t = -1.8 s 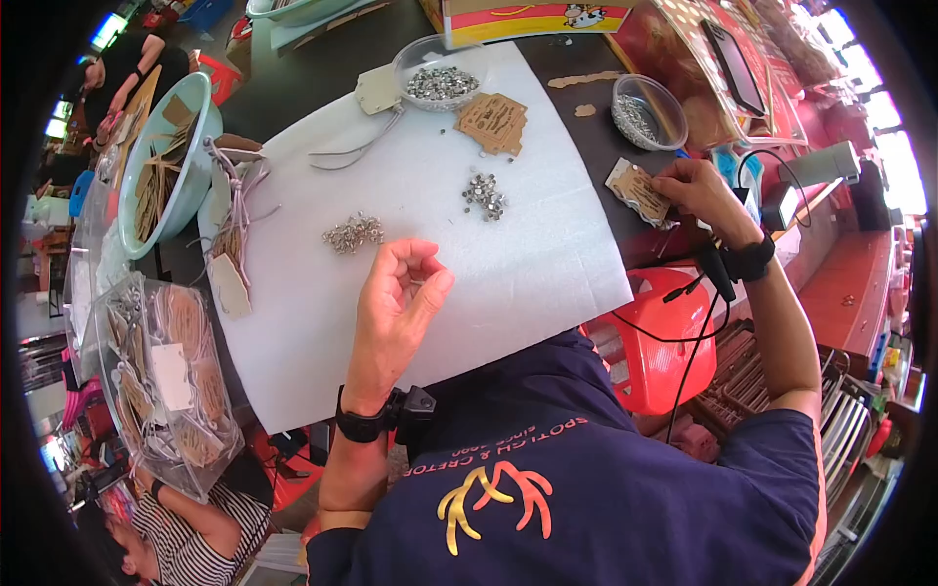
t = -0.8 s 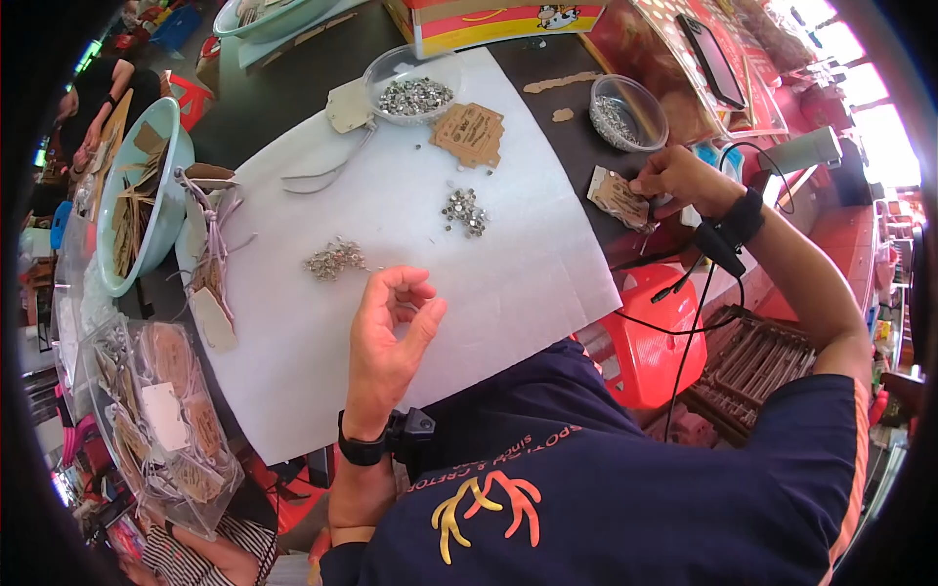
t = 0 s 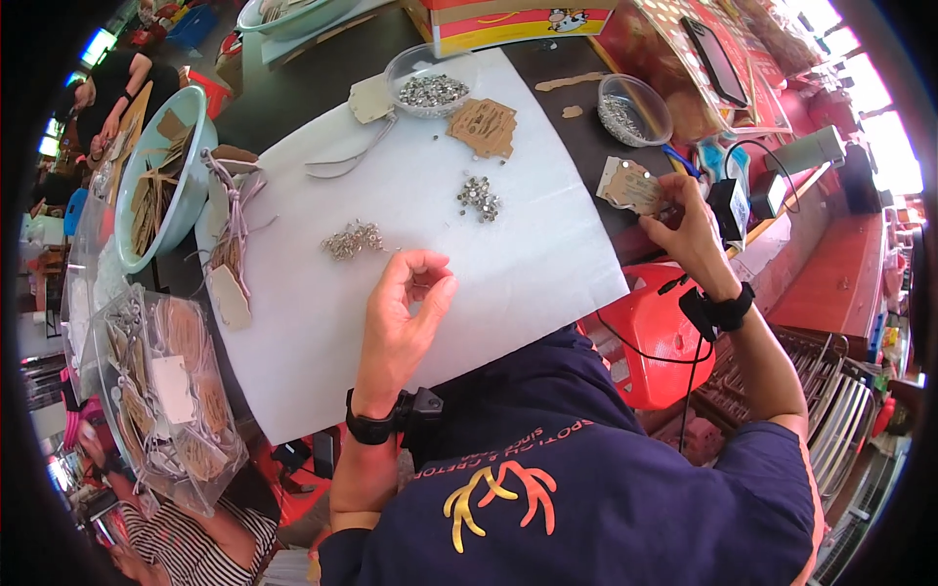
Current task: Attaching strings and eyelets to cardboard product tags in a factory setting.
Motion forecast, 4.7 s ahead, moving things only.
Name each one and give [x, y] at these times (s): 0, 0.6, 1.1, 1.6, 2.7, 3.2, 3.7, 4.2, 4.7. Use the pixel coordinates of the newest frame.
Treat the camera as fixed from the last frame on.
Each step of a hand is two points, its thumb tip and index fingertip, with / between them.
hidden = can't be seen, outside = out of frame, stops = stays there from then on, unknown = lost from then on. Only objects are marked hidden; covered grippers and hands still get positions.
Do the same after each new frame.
brown and white cardboard tag with grey cord and rivets: [632, 186] [487, 340] [388, 351] [392, 343] [405, 324] stops
left hand: [448, 283]/[441, 261] [475, 327]/[481, 302] [395, 342]/[399, 330] [396, 331]/[400, 319] [410, 319]/[413, 280] [414, 325]/[417, 298] [410, 325]/[403, 307] stops
right hand: [648, 220]/[663, 182] [533, 344]/[493, 298] [414, 243]/[421, 229] [413, 233]/[420, 230] [422, 253]/[424, 255] [434, 235]/[438, 229] [431, 238]/[433, 229] [431, 230]/[440, 227] [435, 224]/[442, 219]

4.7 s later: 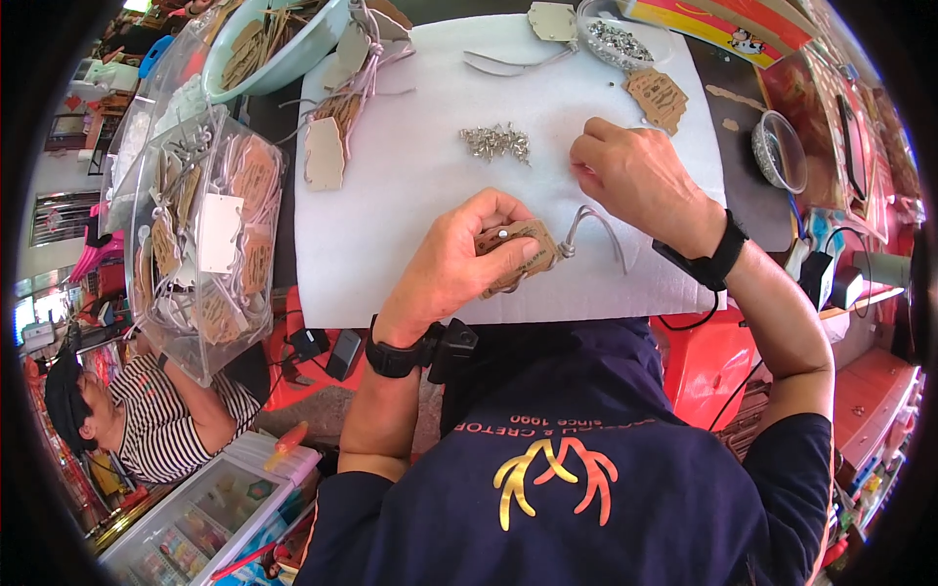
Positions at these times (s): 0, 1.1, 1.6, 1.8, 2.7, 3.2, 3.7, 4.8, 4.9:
brown and white cardboard tag with grey cord and rivets: [517, 251] [540, 246] [543, 245] [544, 246] [545, 239] [540, 233] [532, 258] [511, 309] [509, 305]
left hand: [532, 247]/[522, 228] [559, 246]/[554, 220] [561, 246]/[555, 221] [562, 247]/[557, 221] [561, 235]/[555, 216] [559, 223]/[550, 206] [543, 261]/[546, 244] [518, 320]/[529, 306] [516, 316]/[526, 301]
right hand: [585, 163]/[592, 162] [587, 223]/[578, 235] [578, 225]/[571, 236] [580, 226]/[572, 237] [586, 218]/[579, 231] [583, 207]/[578, 228] [610, 193]/[602, 190] [545, 244]/[550, 235] [555, 229]/[559, 221]

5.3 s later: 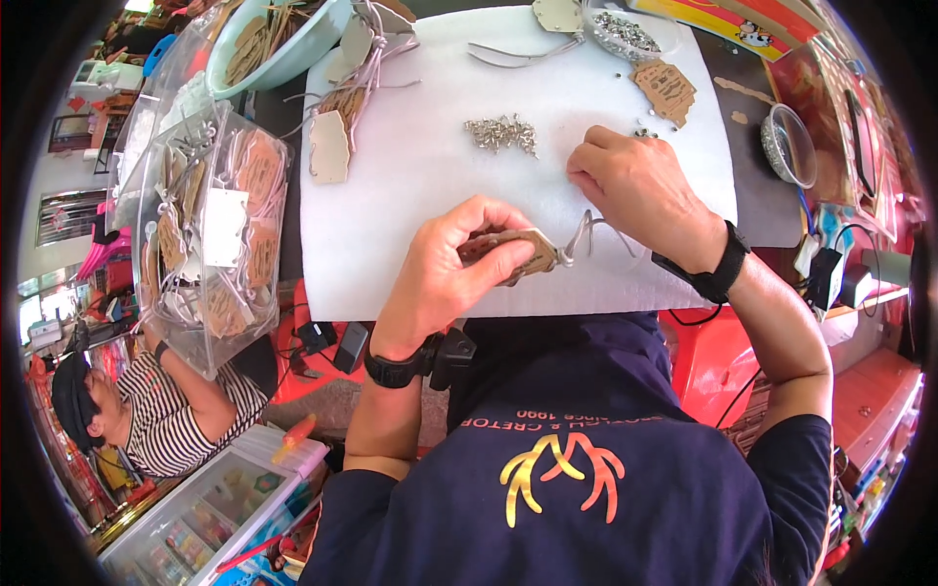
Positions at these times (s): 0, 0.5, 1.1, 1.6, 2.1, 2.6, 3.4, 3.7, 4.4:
brown and white cardboard tag with grey cord and rivets: [511, 251] [531, 234] [548, 213] [562, 228] [566, 232] [567, 234] [556, 216] [552, 214] [547, 258]
left hand: [525, 248]/[524, 234] [547, 226]/[544, 213] [569, 204]/[562, 186] [582, 219]/[577, 202] [587, 224]/[582, 209] [584, 232]/[583, 216] [580, 205]/[569, 193] [576, 199]/[566, 182] [568, 245]/[569, 247]
right hand: [588, 173]/[591, 171] [579, 191]/[577, 191] [606, 188]/[607, 188] [606, 208]/[592, 217] [608, 215]/[601, 226] [614, 219]/[604, 231] [608, 217]/[599, 213] [599, 212]/[591, 201] [595, 245]/[598, 240]

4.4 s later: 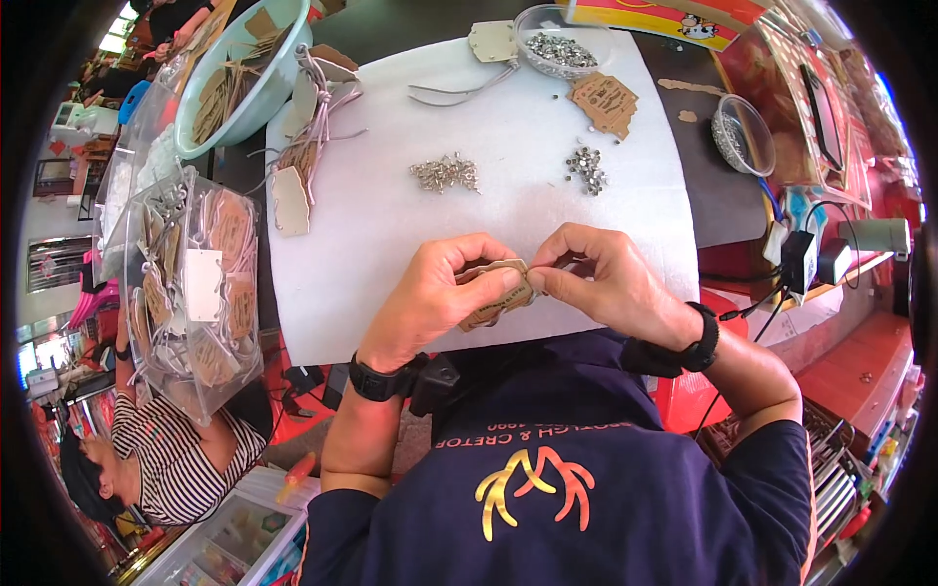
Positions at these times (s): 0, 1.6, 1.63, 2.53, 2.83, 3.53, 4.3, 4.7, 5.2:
brown and white cardboard tag with grey cord and rivets: [495, 290] [493, 264] [492, 263] [501, 253] [502, 252] [525, 270] [716, 202] [713, 205] [715, 213]
left hand: [513, 276]/[516, 277] [505, 246]/[503, 243] [505, 245]/[503, 242] [509, 232]/[514, 234] [509, 233]/[513, 233] [540, 247]/[530, 234] [533, 243]/[528, 217] [521, 248]/[517, 222] [523, 253]/[521, 227]
right hand: [541, 272]/[545, 266] [584, 186]/[590, 182] [584, 186]/[589, 182] [541, 237]/[541, 225] [539, 236]/[543, 226] [566, 259]/[566, 246] [745, 205]/[743, 215] [736, 204]/[743, 213] [736, 211]/[745, 219]

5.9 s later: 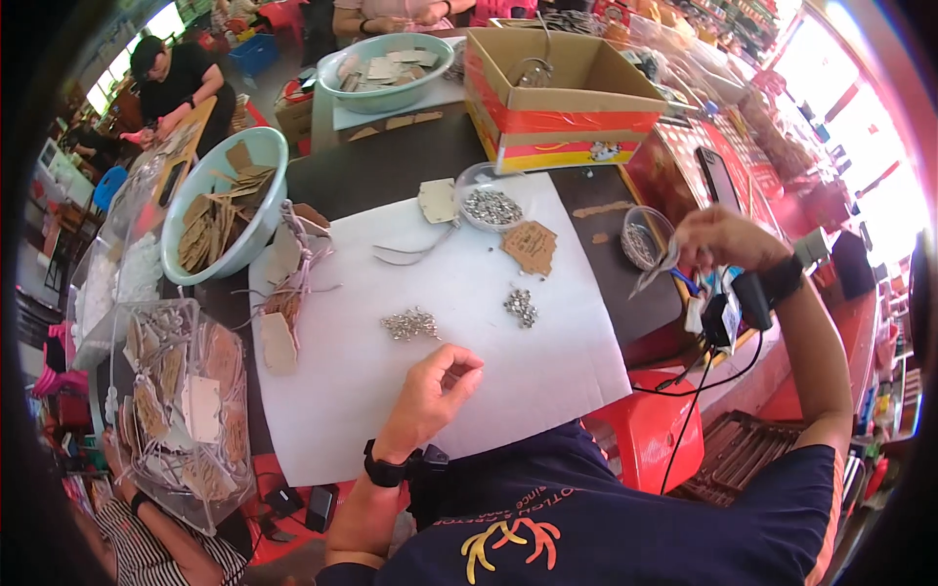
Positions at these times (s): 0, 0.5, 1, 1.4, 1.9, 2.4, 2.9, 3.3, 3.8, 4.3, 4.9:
brown and white cardboard tag with grey cord: [278, 341] [278, 341] [278, 341] [286, 330] [284, 342] [407, 369] [460, 357] [472, 356] [476, 371] [468, 390] [455, 398]
left hand: [475, 376]/[475, 367] [479, 367]/[478, 360] [282, 350]/[283, 343] [300, 346]/[264, 312] [281, 362]/[261, 333] [376, 391]/[378, 382] [422, 374]/[419, 333] [451, 359]/[455, 331] [477, 367]/[473, 348] [461, 377]/[466, 371] [452, 385]/[452, 381]
right hand: [683, 236]/[682, 249] [650, 24]/[627, 19] [534, 358]/[520, 349] [519, 387]/[505, 378] [504, 405]/[488, 396] [512, 288]/[490, 264] [502, 357]/[492, 347] [512, 360]/[503, 352] [512, 371]/[506, 366] [510, 388]/[507, 390] [507, 318]/[510, 314]

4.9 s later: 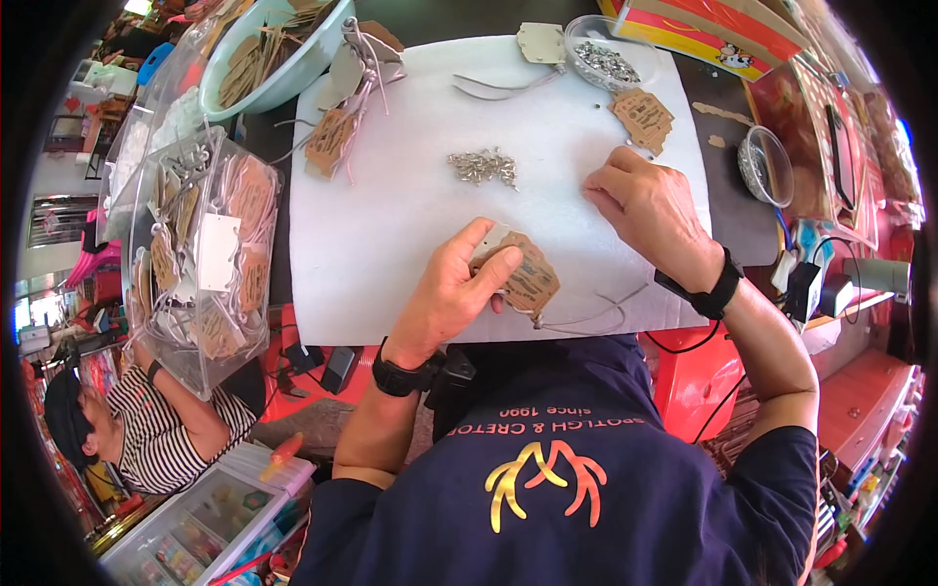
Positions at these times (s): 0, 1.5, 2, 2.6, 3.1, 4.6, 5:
brown and white cardboard tag with grey cord: [517, 271] [516, 261] [526, 250] [534, 238] [549, 249] [548, 260] [557, 250]
left hand: [519, 254]/[518, 249] [516, 242]/[520, 237] [524, 232]/[526, 225] [528, 221]/[532, 210] [551, 234]/[542, 224] [553, 247]/[546, 235] [559, 240]/[552, 226]
right hand: [600, 192]/[603, 189] [560, 183]/[569, 182] [567, 181]/[574, 181] [569, 182]/[566, 179] [565, 208]/[556, 213] [578, 226]/[564, 231] [585, 234]/[573, 225]

